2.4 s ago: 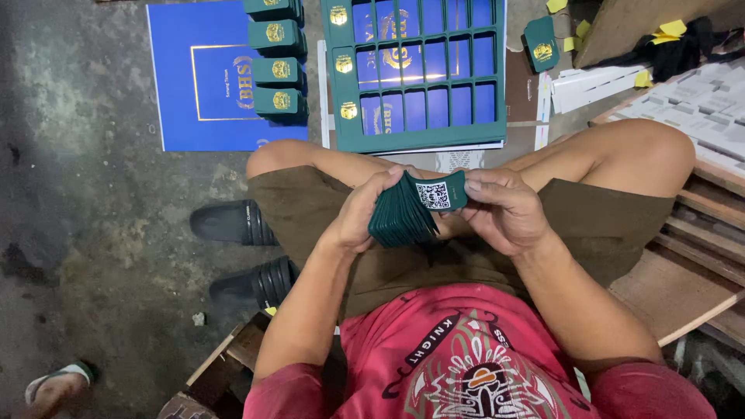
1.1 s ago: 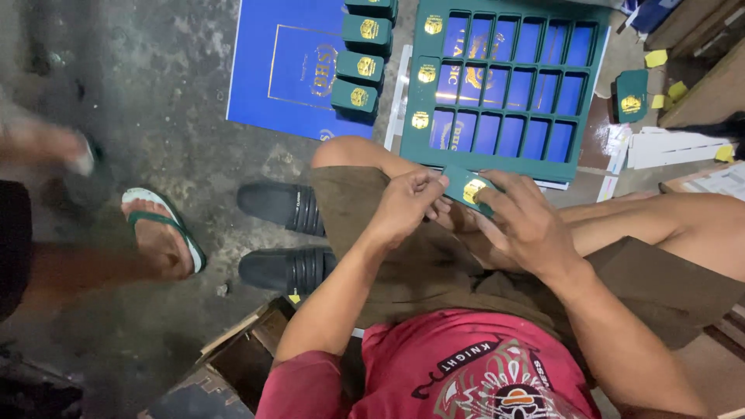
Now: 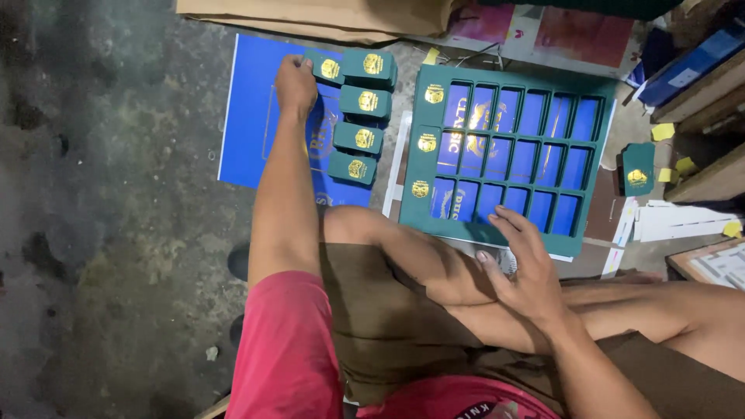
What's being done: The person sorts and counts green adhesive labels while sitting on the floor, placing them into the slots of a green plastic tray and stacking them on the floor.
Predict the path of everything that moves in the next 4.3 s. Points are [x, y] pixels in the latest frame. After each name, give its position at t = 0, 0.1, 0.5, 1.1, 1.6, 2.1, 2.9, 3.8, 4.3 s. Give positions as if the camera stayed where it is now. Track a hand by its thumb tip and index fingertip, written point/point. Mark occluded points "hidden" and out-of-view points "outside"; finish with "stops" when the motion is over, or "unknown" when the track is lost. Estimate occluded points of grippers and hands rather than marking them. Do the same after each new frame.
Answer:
stack of green labels: [433, 99] [433, 99] [433, 99] [433, 99] [433, 99] [433, 99] [448, 101] [450, 100] [454, 104]
left hand: [307, 63]/[302, 61] [307, 63]/[302, 67] [265, 50]/[254, 43] [453, 138]/[434, 115] [436, 116]/[424, 106] [443, 125]/[433, 107] [437, 123]/[429, 110] [444, 99]/[437, 91] [442, 98]/[439, 90]
right hand: [482, 257]/[490, 216] [480, 255]/[488, 215] [530, 231]/[545, 199] [474, 126]/[479, 105] [448, 107]/[464, 95] [459, 95]/[464, 98] [464, 92]/[476, 86] [456, 104]/[465, 87] [457, 109]/[459, 102]

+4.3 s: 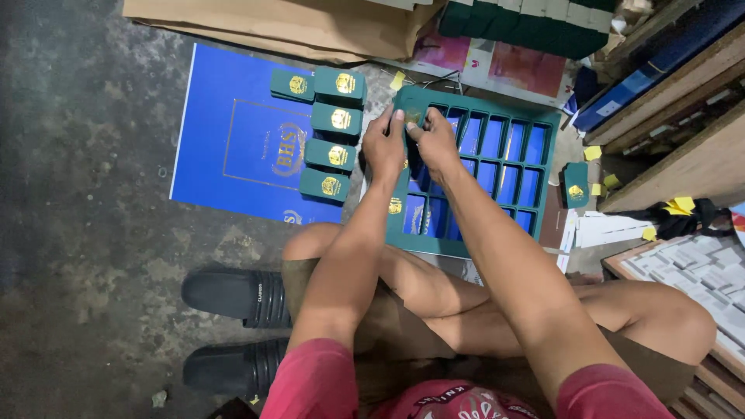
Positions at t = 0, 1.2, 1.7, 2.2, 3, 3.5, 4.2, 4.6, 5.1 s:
stack of green labels: [412, 119] [406, 119] [404, 121] [409, 119] [411, 127] [414, 117] [417, 119] [404, 120] [447, 169]
left hand: [396, 112]/[391, 105] [402, 115]/[393, 112] [402, 118]/[400, 110] [395, 110]/[390, 111] [390, 112]/[390, 119] [411, 120]/[399, 108] [419, 129]/[406, 118] [404, 118]/[394, 117] [425, 147]/[411, 138]
right hand: [409, 124]/[410, 118] [429, 104]/[411, 111] [428, 94]/[412, 111] [422, 95]/[412, 96] [424, 105]/[405, 105] [414, 95]/[410, 102] [424, 93]/[414, 103] [420, 102]/[409, 104] [434, 171]/[447, 133]

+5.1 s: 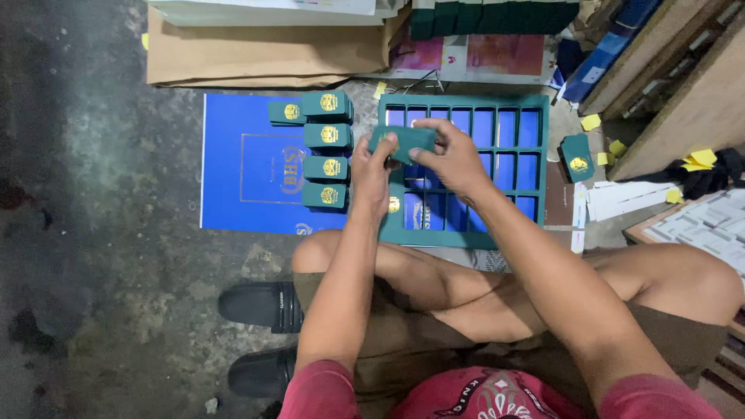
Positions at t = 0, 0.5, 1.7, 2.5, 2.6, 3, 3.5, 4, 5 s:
stack of green labels: [403, 144] [437, 243] [471, 316] [479, 315] [482, 304] [465, 313] [470, 318] [474, 324] [478, 333]
left hand: [397, 135]/[387, 131] [457, 262]/[414, 200] [462, 282]/[478, 301] [470, 317]/[474, 272] [437, 283]/[444, 252] [443, 268]/[458, 277] [448, 273]/[460, 290] [446, 276]/[463, 298] [476, 298]/[484, 308]
right hand: [411, 155]/[417, 120] [441, 255]/[447, 197] [515, 312]/[514, 332] [492, 327]/[479, 305] [493, 322]/[495, 294] [489, 338]/[487, 312] [491, 337]/[490, 311] [493, 342]/[491, 313] [502, 341]/[483, 321]

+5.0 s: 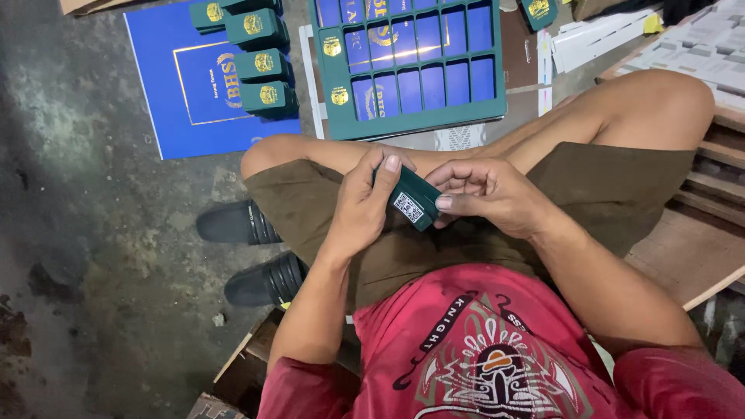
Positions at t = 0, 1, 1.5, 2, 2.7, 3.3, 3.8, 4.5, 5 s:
left hand: [394, 157]/[412, 169] [403, 170]/[425, 175] [397, 163]/[420, 158] [396, 162]/[418, 156] [401, 164]/[423, 157] [399, 170]/[420, 154] [402, 173]/[421, 152] [402, 174]/[421, 149] [395, 170]/[417, 145]
right hand: [442, 203]/[426, 190] [440, 206]/[424, 196] [439, 197]/[430, 164] [441, 194]/[432, 170] [439, 200]/[434, 169] [439, 199]/[424, 196] [437, 206]/[430, 192] stops

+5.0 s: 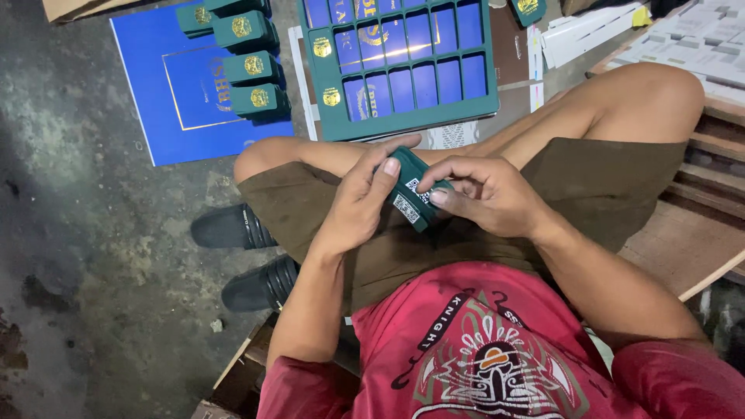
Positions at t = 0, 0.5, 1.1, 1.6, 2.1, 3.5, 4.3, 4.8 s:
stack of green labels: [414, 190] [415, 191] [413, 179] [406, 177] [384, 161] [376, 152] [378, 148] [387, 139]
green label with QR code: hidden hidden hidden [421, 147] [415, 50] outside outside hidden
left hand: [392, 166]/[414, 140] [399, 169]/[418, 138] [387, 152]/[413, 141] [384, 147]/[395, 151] [359, 142]/[371, 150] [337, 130]/[367, 135] [340, 131]/[367, 135] [350, 126]/[375, 138]
right hand: [440, 194]/[427, 186] [440, 198]/[429, 187] [431, 189]/[421, 173] [443, 150]/[437, 143] [438, 58]/[435, 59] [515, 22]/[536, 3] [536, 2]/[544, 2] [520, 19]/outside

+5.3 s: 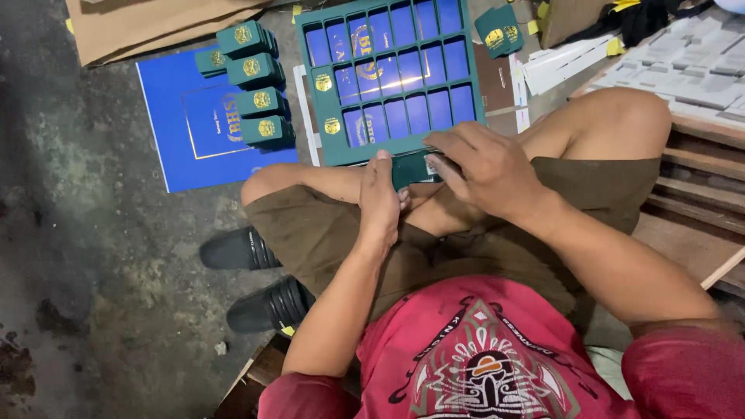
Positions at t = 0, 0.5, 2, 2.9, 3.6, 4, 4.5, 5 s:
stack of green labels: [414, 170] [419, 179] [417, 200] [416, 215] stops
left hand: [383, 151]/[377, 156] [401, 150]/[395, 146] [394, 169]/[392, 195] [407, 182]/[415, 190] [407, 188]/[416, 193] [406, 188]/[415, 197] [406, 190]/[412, 201] [404, 191]/[413, 204]
right hand: [432, 155]/[426, 137] [414, 176]/[410, 162] [441, 197]/[435, 200] [460, 206]/[451, 204] [465, 203]/[465, 205] [461, 201]/[458, 202] [459, 201]/[452, 201] [459, 200]/[449, 199]

